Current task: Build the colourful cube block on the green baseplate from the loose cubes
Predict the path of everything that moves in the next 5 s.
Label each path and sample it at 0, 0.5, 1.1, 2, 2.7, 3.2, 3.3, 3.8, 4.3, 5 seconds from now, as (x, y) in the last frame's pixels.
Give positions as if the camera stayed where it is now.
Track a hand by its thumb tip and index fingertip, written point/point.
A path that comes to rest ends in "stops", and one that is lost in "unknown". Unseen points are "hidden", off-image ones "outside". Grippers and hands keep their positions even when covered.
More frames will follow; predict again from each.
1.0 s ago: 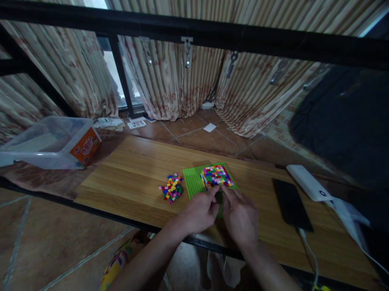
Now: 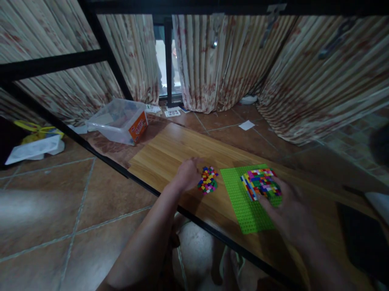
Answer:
small green cube: hidden hidden (215, 186) (228, 185) (293, 179) (276, 189) (271, 188) hidden hidden hidden
left hand: (196, 172)/(204, 162) (212, 172)/(225, 168) (210, 172)/(222, 168) (216, 196)/(221, 184) (235, 182)/(241, 179) (249, 197)/(259, 191) (250, 200)/(261, 192) (258, 204)/(266, 190) (259, 204)/(268, 191) (263, 208)/(267, 191)
right hand: (260, 191)/(271, 176) (219, 190)/(215, 181) (216, 188)/(217, 187) (230, 187)/(227, 187) (299, 183)/(296, 176) (281, 191)/(274, 188) (277, 190)/(269, 188) (272, 189)/(267, 188) (274, 190)/(269, 191) (271, 185)/(271, 189)

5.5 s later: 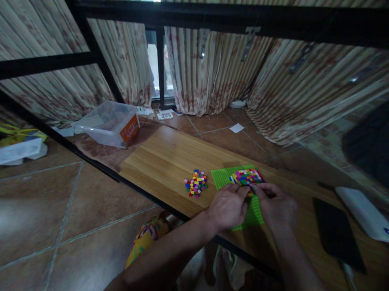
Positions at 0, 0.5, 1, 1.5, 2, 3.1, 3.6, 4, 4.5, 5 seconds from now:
small green cube: hidden hidden (207, 185) (234, 182) (277, 186) (254, 190) hidden hidden hidden hidden
left hand: (248, 204)/(252, 190) (203, 159)/(204, 154) (207, 164)/(208, 159) (238, 182)/(232, 186) (248, 192)/(248, 192) (252, 208)/(255, 191) (252, 210)/(261, 195) (246, 198)/(253, 192) (200, 156)/(201, 154) (202, 158)/(203, 157)
right hand: (256, 185)/(257, 188) (209, 191)/(206, 186) (209, 186)/(206, 186) (235, 185)/(233, 183) (279, 188)/(276, 187) (259, 191)/(254, 195) (258, 198)/(253, 195) (258, 193)/(253, 189) (205, 190)/(200, 189) (206, 191)/(203, 194)

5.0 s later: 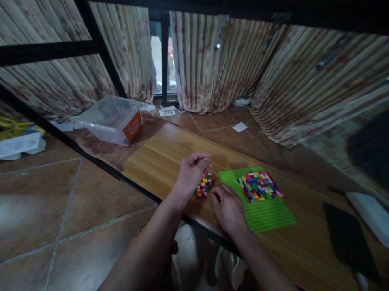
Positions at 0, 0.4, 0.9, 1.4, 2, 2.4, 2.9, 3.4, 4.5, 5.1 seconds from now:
small pink cube: hidden hidden (278, 195) (267, 195) hidden hidden hidden hidden hidden hidden
left hand: (211, 159)/(212, 158) (223, 169)/(224, 167) (260, 204)/(267, 201) (263, 209)/(271, 204) (267, 216)/(273, 199) (267, 221)/(269, 199) (254, 199)/(258, 188) (249, 192)/(246, 174) (206, 157)/(202, 153) (214, 160)/(209, 156)
right hand: (213, 193)/(210, 196) (227, 197)/(219, 197) (283, 198)/(276, 197) (271, 197)/(265, 196) (272, 196)/(269, 196) (270, 195)/(268, 195) (287, 192)/(283, 190) (293, 190)/(292, 184) (214, 188)/(209, 187) (219, 186)/(212, 184)

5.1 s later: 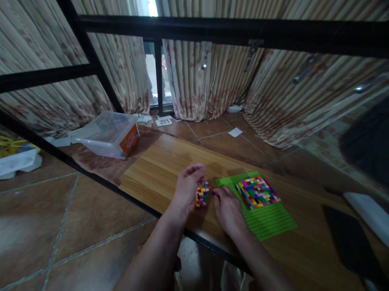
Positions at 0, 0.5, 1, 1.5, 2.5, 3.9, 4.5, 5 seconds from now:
small purple cube: (213, 194) hidden hidden hidden hidden (239, 201) stops
left hand: (209, 170)/(205, 166) (229, 188)/(225, 201) (238, 188)/(234, 201) (248, 191)/(244, 193) (259, 207)/(263, 201) (244, 204)/(247, 202) (246, 204)/(251, 204) (247, 204)/(251, 205)
right hand: (217, 195)/(210, 193) (231, 195)/(227, 181) (239, 196)/(229, 186) (290, 191)/(279, 184) (262, 196)/(254, 191) (262, 195)/(256, 194) (266, 194)/(263, 190) (262, 190)/(261, 191)

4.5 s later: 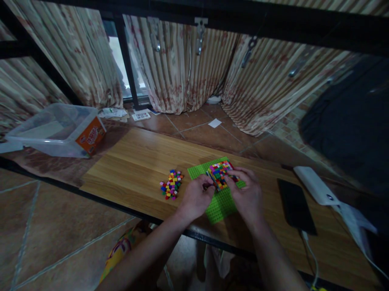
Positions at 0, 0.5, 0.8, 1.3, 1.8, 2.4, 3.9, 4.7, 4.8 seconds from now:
small purple cube: (207, 186) (208, 185) (208, 180) (216, 181) (220, 175) hidden hidden hidden hidden
left hand: (212, 188)/(216, 187) (212, 188)/(216, 188) (210, 183)/(214, 181) (216, 183)/(221, 181) (219, 179)/(223, 178) (216, 180)/(220, 175) (166, 177)/(177, 176) (181, 174)/(186, 172) (186, 174)/(189, 171)
right hand: (228, 177)/(227, 174) (225, 173)/(226, 174) (225, 173)/(225, 175) (234, 172)/(232, 173) (236, 174)/(232, 173) (224, 174)/(226, 173) (184, 180)/(174, 171) (189, 172)/(186, 174) (191, 171)/(188, 174)

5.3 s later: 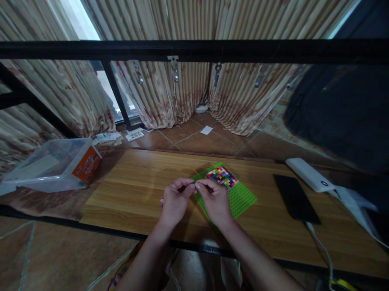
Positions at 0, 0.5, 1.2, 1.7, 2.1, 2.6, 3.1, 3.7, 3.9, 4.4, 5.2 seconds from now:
small blue cube: (193, 184) hidden hidden hidden (209, 193) (213, 194) (224, 185) hidden hidden hidden hidden
left hand: (196, 186)/(194, 184) (208, 195)/(211, 192) (217, 202)/(220, 191) (217, 203)/(217, 188) (210, 194)/(211, 184) (215, 191)/(212, 178) (212, 197)/(217, 188) (214, 199)/(219, 191) (214, 199)/(219, 190) (209, 198)/(213, 186) (179, 179)/(179, 172)
right hand: (197, 185)/(193, 187) (231, 180)/(230, 179) (218, 185)/(215, 186) (218, 186)/(215, 189) (220, 186)/(215, 187) (215, 195)/(210, 192) (226, 189)/(225, 187) (220, 186)/(223, 186) (220, 186)/(224, 188) (222, 187)/(223, 189) (222, 181)/(227, 175)

